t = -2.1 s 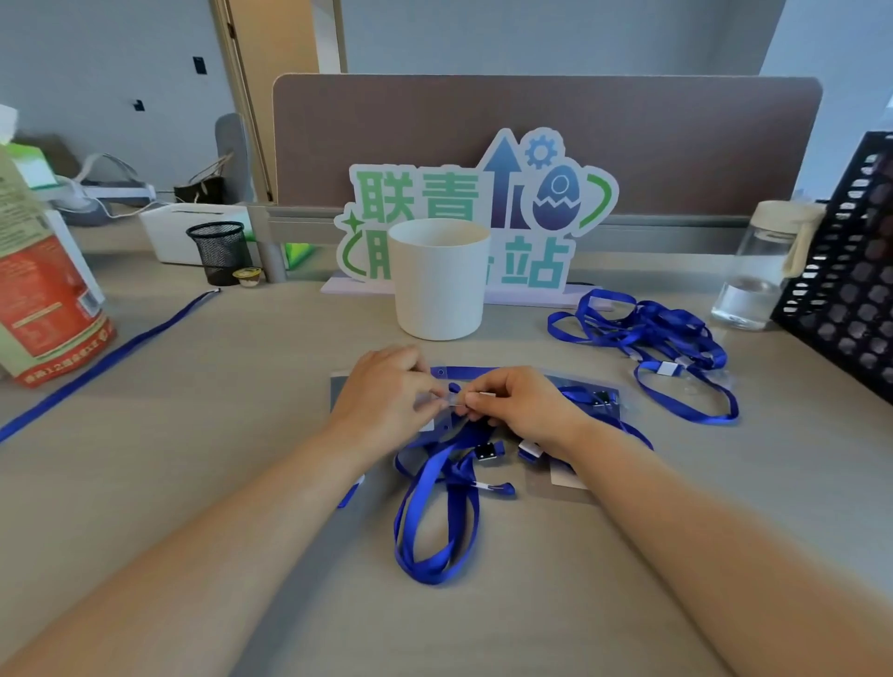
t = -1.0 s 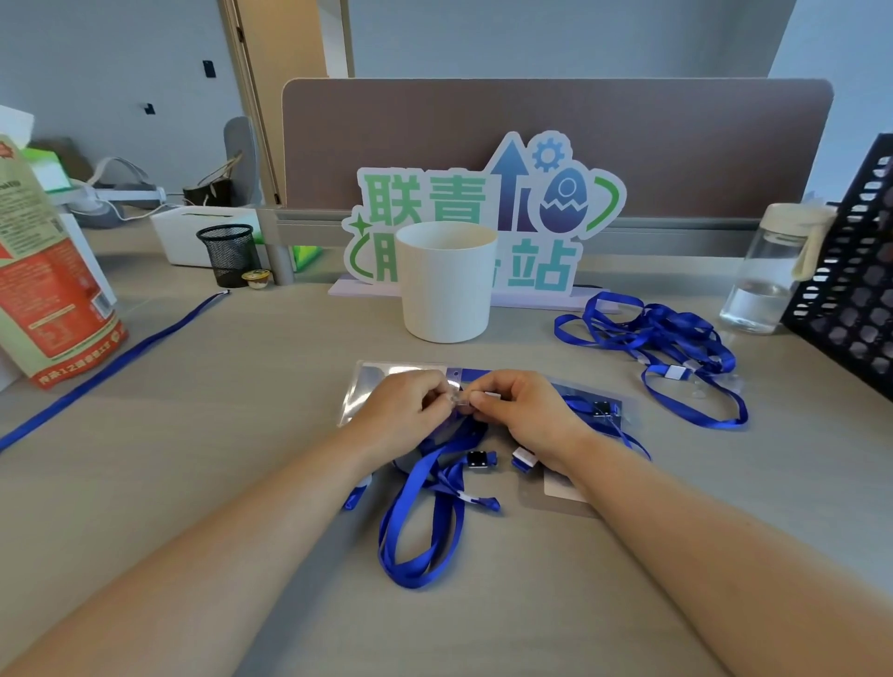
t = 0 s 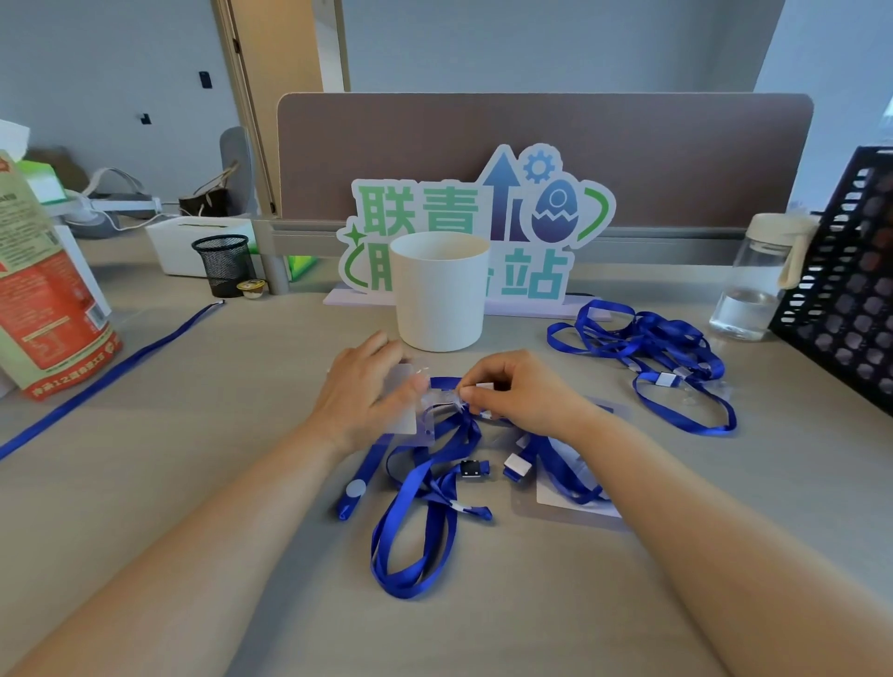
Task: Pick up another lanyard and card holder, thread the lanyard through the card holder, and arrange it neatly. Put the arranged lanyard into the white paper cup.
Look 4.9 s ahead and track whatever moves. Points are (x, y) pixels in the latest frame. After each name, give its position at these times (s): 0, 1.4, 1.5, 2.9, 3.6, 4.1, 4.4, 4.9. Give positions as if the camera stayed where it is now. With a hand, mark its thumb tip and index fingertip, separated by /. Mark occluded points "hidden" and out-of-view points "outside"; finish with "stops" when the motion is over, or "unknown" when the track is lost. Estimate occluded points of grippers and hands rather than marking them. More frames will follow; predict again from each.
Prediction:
clear card holder with card: (405, 403) (425, 458) (430, 452) (345, 401) (376, 359) (350, 332) (362, 316) (371, 320)
blue lanyard: (467, 394) (499, 385) (494, 387) (437, 362) (434, 303) (418, 222) (426, 239) (437, 256)
left hand: (429, 372)/(412, 382) (494, 394)/(505, 403) (485, 389)/(490, 409) (362, 288)/(403, 274) (385, 275)/(390, 301) (338, 258)/(331, 299) (350, 272)/(345, 285) (359, 281)/(354, 283)
right hand: (460, 389)/(453, 395) (497, 297)/(499, 288) (501, 295)/(505, 289) (428, 419)/(430, 385) (447, 284)/(455, 303) (425, 173)/(431, 169) (422, 199)/(421, 197) (424, 222)/(434, 239)

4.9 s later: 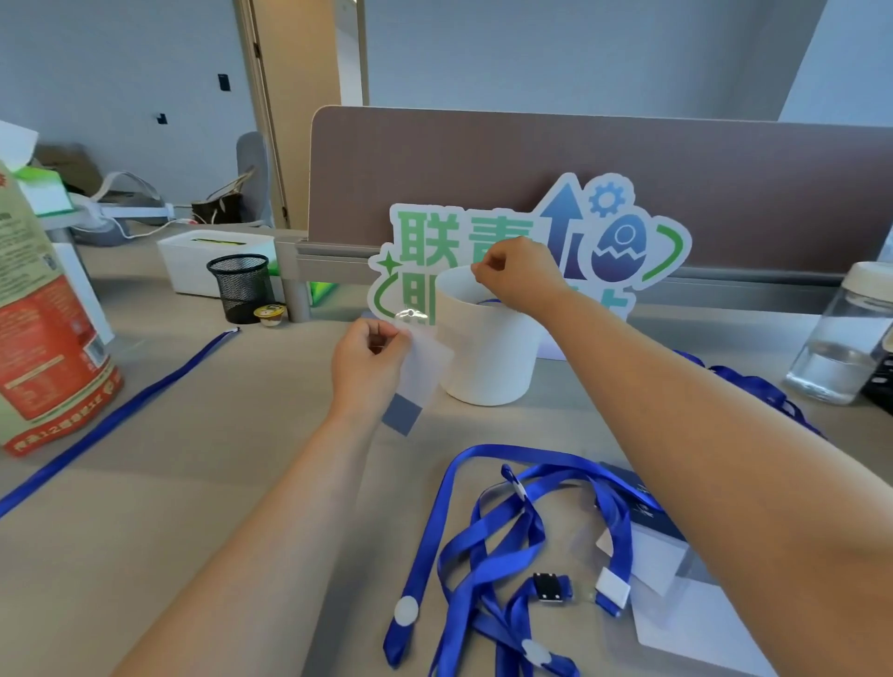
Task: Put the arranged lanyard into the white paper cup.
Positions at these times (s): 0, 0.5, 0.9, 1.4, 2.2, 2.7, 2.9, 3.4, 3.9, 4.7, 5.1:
clear card holder with card: (417, 377) (538, 405) (675, 448) (716, 477) (730, 416) (591, 432) (540, 434) (522, 414) (521, 424) (504, 448) (501, 446)
blue lanyard with white clasp: (809, 497) (809, 497) (809, 497) (792, 486) outside (819, 452) (782, 440) (742, 453) (734, 456) stops
left hand: (403, 329)/(400, 334) (542, 348)/(541, 354) (694, 392)/(683, 397) (741, 425)/(720, 428) (759, 357)/(743, 361) (605, 391)/(611, 387) (554, 395)/(553, 390) (570, 439)/(530, 399) (556, 451)/(538, 404) (545, 426)/(524, 406) (546, 423)/(515, 399)
right hand: (478, 260)/(487, 279) (632, 337)/(637, 361) (777, 409)/(779, 434) (816, 491)/(779, 470) (858, 314)/(868, 329) (644, 410)/(650, 410) (605, 392)/(599, 386) (575, 409)/(563, 396) (566, 415)/(554, 400) (560, 427)/(561, 406) (559, 424)/(564, 406)

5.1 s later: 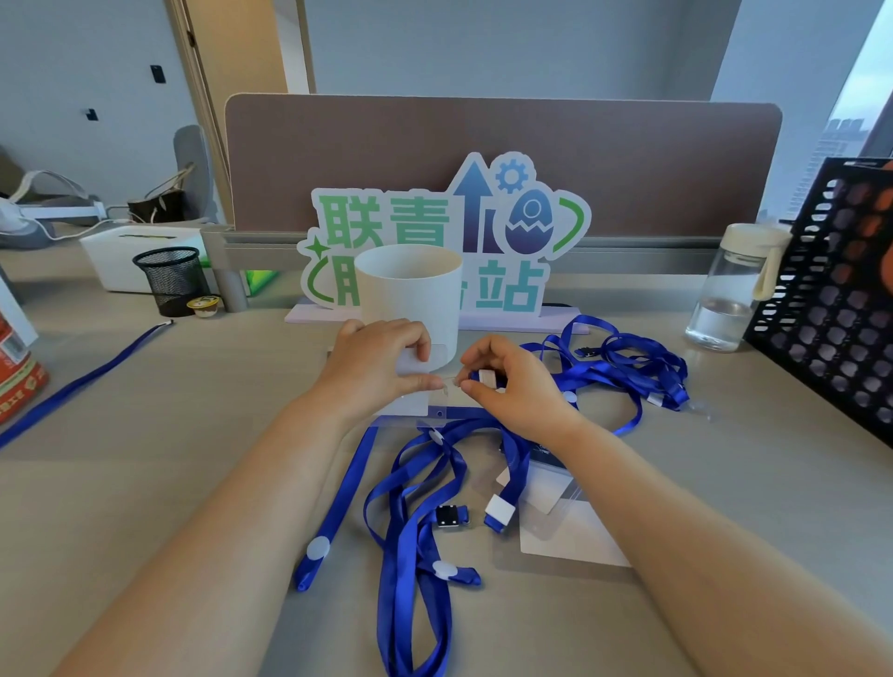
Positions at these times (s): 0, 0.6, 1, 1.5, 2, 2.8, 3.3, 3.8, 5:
clear card holder with card: (409, 401) (426, 395) (429, 398) (435, 397) (431, 399) (396, 381) (331, 406) (359, 403) (245, 439)
blue lanyard with white clasp: (586, 381) (588, 382) (587, 381) (585, 381) (584, 382) (575, 377) (493, 348) (552, 307) (459, 310)
left hand: (449, 378)/(420, 359) (455, 371)/(424, 332) (453, 379)/(442, 375) (453, 372)/(454, 376) (448, 377)/(447, 379) (423, 354)/(427, 352) (396, 345)/(406, 344) (448, 326)/(446, 350) (339, 345)/(334, 368)
right hand: (460, 377)/(461, 360) (455, 383)/(463, 362) (455, 381)/(467, 365) (455, 378)/(470, 365) (458, 376)/(447, 375) (461, 363)/(464, 371) (462, 352)/(451, 342) (567, 296)/(547, 291) (457, 269)/(448, 268)

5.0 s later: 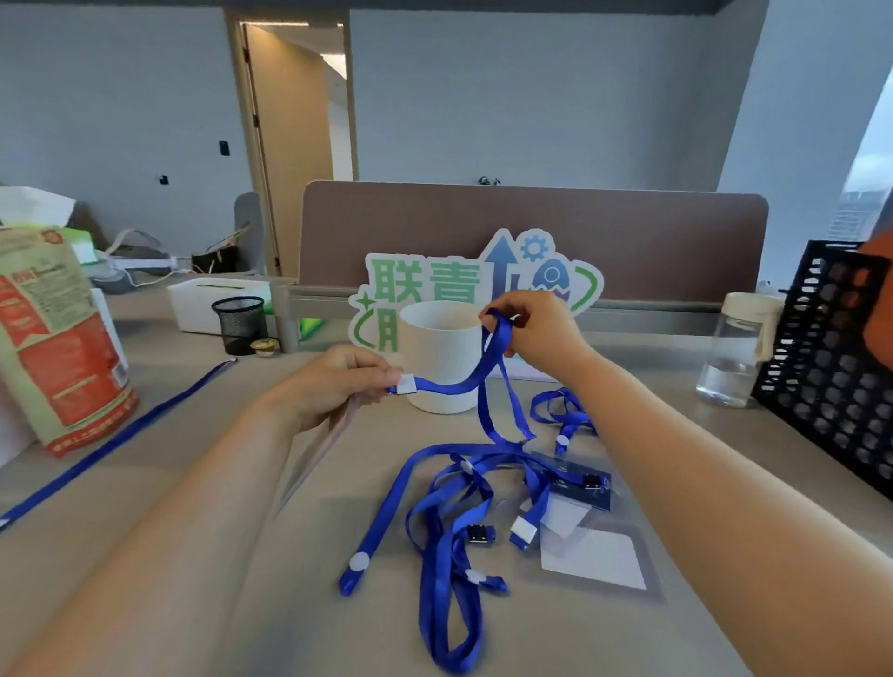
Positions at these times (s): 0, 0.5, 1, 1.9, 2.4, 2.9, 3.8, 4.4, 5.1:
clear card holder with card: (321, 449) (59, 527) outside outside outside outside stops
blue lanyard with white clasp: (491, 356) (300, 349) (233, 474) (165, 423) (140, 435) (140, 430) (153, 438) (157, 434) (189, 423)
left hand: (394, 380)/(393, 397) (214, 417)/(208, 435) (155, 450)/(155, 466) (56, 505)/(25, 544) (44, 542)/(27, 573) (91, 473)/(112, 476) (121, 434)/(140, 436) (136, 457)/(147, 458) (113, 457)/(120, 460)
right hand: (490, 323)/(482, 322) (340, 306)/(318, 292) (212, 426)/(226, 454) (99, 442)/(116, 447) (146, 405)/(155, 417) (133, 398)/(137, 410) (158, 436)/(157, 442) (167, 391)/(170, 388) (263, 343)/(239, 346)

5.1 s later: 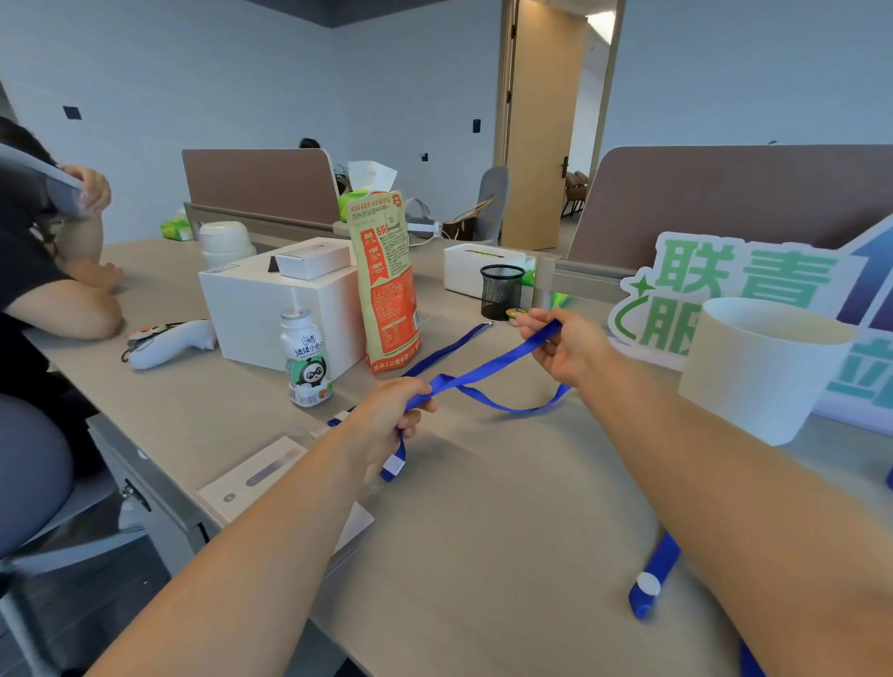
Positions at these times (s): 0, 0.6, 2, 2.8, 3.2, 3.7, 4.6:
blue lanyard with white clasp: (481, 377) (484, 373) (444, 392) (429, 394) (433, 390) (438, 388) (447, 388)
left hand: (428, 390)/(433, 395) (400, 385)/(398, 389) (406, 403)/(405, 399) (414, 403)/(410, 396) (419, 390)/(430, 385) (419, 391)/(432, 389) (442, 385)/(449, 382)
right hand: (550, 315)/(532, 314) (599, 350)/(596, 346) (538, 338)/(538, 328) (444, 388)/(429, 382) (438, 393)/(428, 375) (463, 376)/(457, 374) (484, 359)/(480, 358)

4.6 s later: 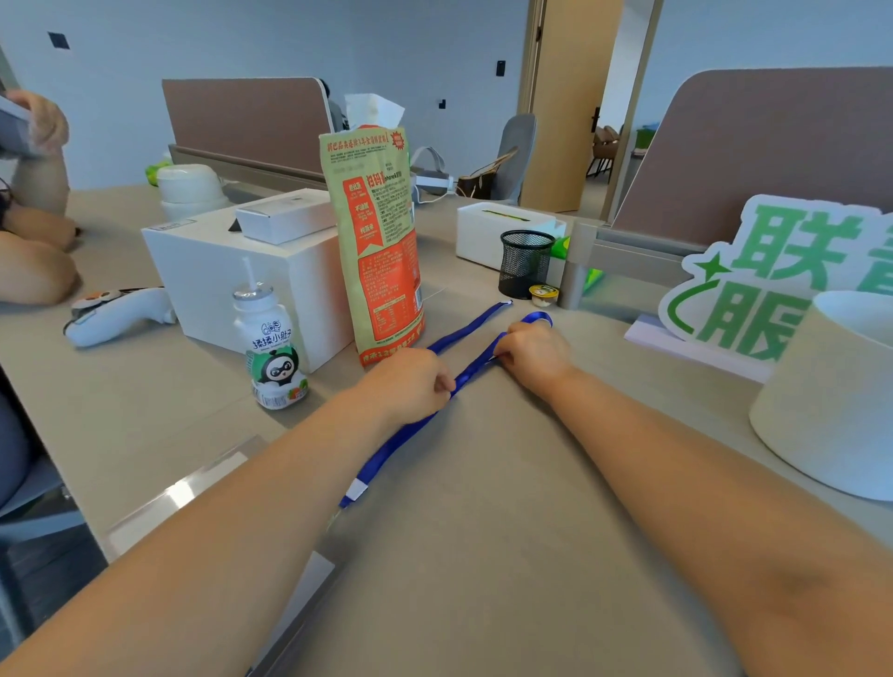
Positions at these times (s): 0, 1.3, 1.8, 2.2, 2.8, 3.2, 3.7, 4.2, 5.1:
blue lanyard with white clasp: (453, 388) (447, 397) (444, 401) stops
left hand: (447, 388)/(456, 383) (453, 382)/(469, 365) (455, 378)/(462, 372) (455, 376)/(464, 368) (455, 376)/(467, 364) (452, 377)/(463, 367) (452, 376)/(467, 363) stops
right hand: (500, 352)/(495, 349) (510, 337)/(498, 329) (506, 330)/(499, 324) (504, 327)/(510, 329) (515, 326)/(506, 315) (503, 320)/(512, 320) (503, 323)/(494, 320) (506, 334)/(496, 332) (496, 322)/(505, 323)

